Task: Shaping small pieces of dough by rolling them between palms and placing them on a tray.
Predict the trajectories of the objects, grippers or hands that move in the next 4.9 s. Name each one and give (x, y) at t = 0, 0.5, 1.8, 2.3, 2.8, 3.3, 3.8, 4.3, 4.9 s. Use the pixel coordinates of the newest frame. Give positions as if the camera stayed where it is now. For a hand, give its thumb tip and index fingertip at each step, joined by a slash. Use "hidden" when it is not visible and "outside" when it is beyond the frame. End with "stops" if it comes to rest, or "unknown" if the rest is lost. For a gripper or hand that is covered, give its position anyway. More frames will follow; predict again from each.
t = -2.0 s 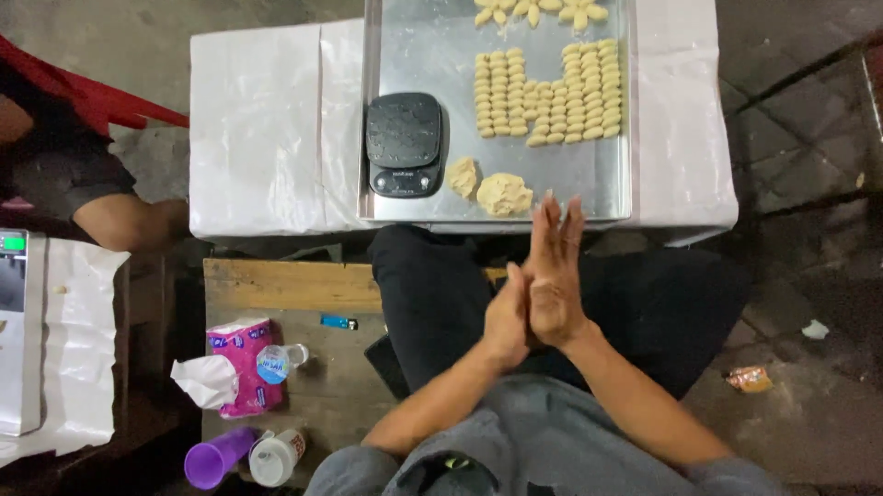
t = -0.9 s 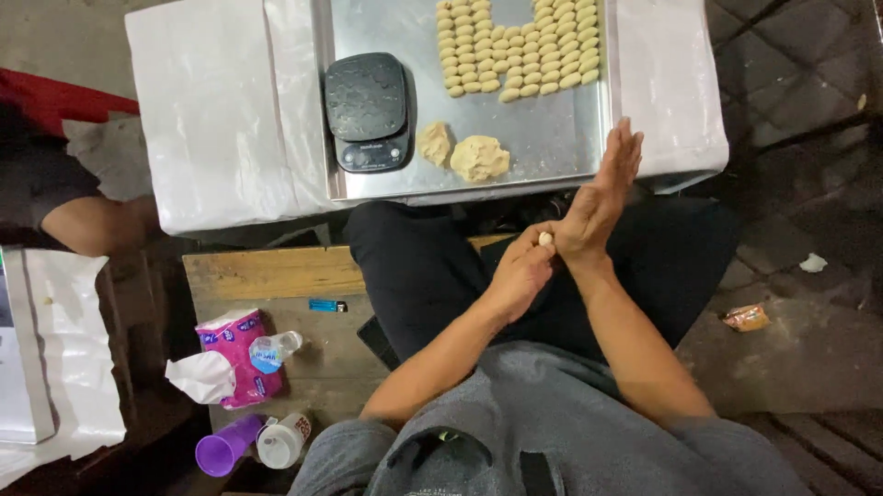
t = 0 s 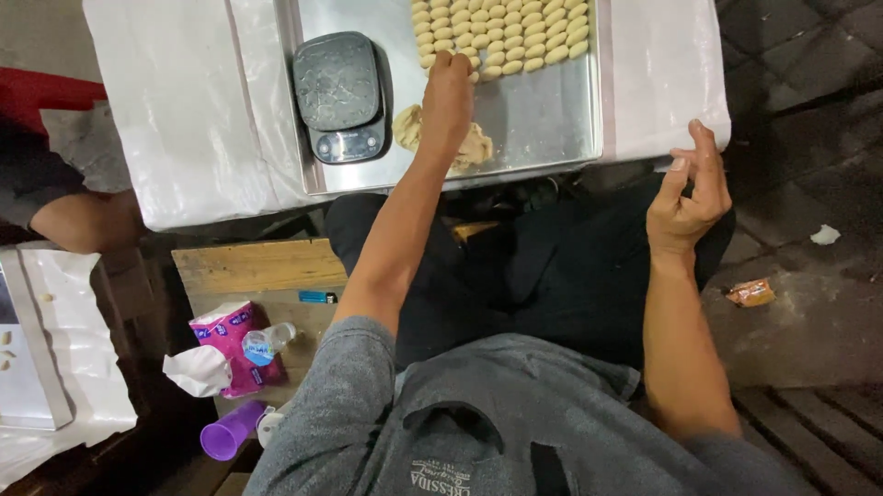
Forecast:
small oval dough piece: (488, 126) (468, 75) stops
small oval dough piece: hidden hidden hidden hidden hidden (485, 148) (506, 145) (482, 161) (353, 93)
left hand: (455, 85)/(466, 80) (408, 122)/(395, 94) (370, 322)/(334, 327) unknown
right hand: (686, 162)/(696, 128) (686, 157)/(698, 122) (664, 160)/(652, 161) (479, 145)/(477, 133) (488, 152)/(483, 143) (480, 156)/(489, 154) (504, 148)/(509, 139) (492, 172)/(495, 156) (531, 185)/(527, 173)

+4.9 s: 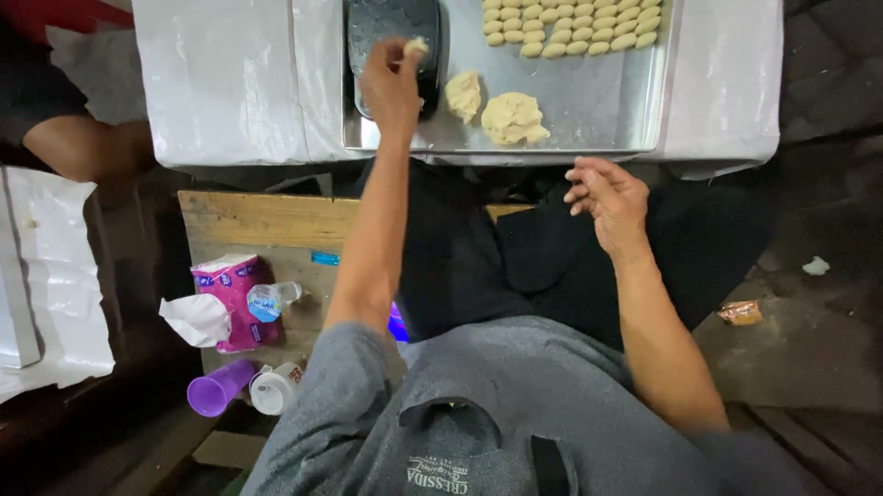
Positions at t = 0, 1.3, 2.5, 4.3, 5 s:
small oval dough piece: (415, 48) (544, 197) hidden hidden hidden
left hand: (417, 52)/(407, 46) (541, 197)/(544, 190) (512, 239)/(528, 183) (517, 235)/(527, 185) (513, 219)/(551, 213)
right hand: (584, 170)/(580, 158) (543, 203)/(548, 187) (515, 228)/(521, 166) (533, 232)/(546, 175) (528, 242)/(537, 158)

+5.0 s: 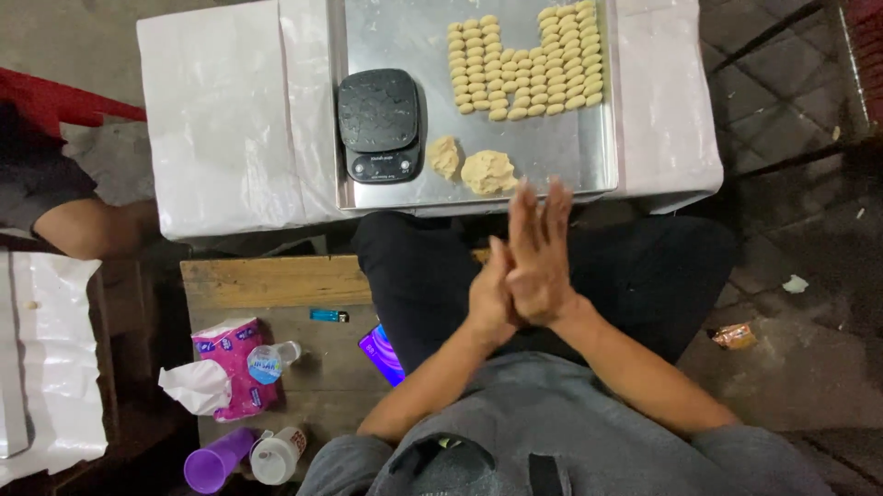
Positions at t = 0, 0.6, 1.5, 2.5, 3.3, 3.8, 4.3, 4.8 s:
small oval dough piece: hidden hidden hidden (543, 223) (502, 151) (484, 120) stops
left hand: (499, 261)/(533, 253) (496, 253)/(521, 246) (507, 239)/(526, 237) (546, 230)/(535, 208) (460, 122)/(468, 128) (473, 142)/(476, 119) (487, 178)/(499, 157) (490, 182)/(500, 164)
right hand: (511, 275)/(510, 202) (498, 284)/(507, 206) (521, 246)/(521, 182) (587, 176)/(515, 155) (736, 205)/(670, 171) (625, 193)/(618, 180) (508, 174)/(503, 150) (512, 177)/(510, 174)

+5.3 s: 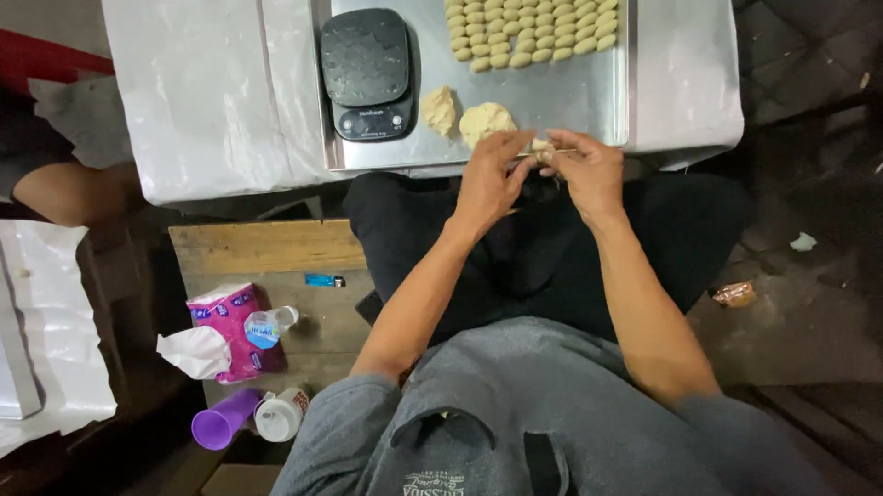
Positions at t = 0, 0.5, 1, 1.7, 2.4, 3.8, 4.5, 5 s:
small oval dough piece: (541, 149) (391, 76) (388, 74) (532, 206) hidden hidden hidden hidden
left hand: (531, 155)/(532, 132) (388, 81)/(384, 77) (385, 72)/(383, 73) (502, 165)/(506, 155) (537, 180)/(554, 166) (495, 227)/(513, 184) (506, 208)/(538, 197) (504, 222)/(537, 238)
right hand: (542, 154)/(548, 134) (578, 170)/(578, 159) (551, 182)/(549, 170) (535, 198)/(536, 184) (531, 208)/(533, 192) (469, 271)/(482, 183) (530, 237)/(546, 159) (517, 227)/(551, 178)

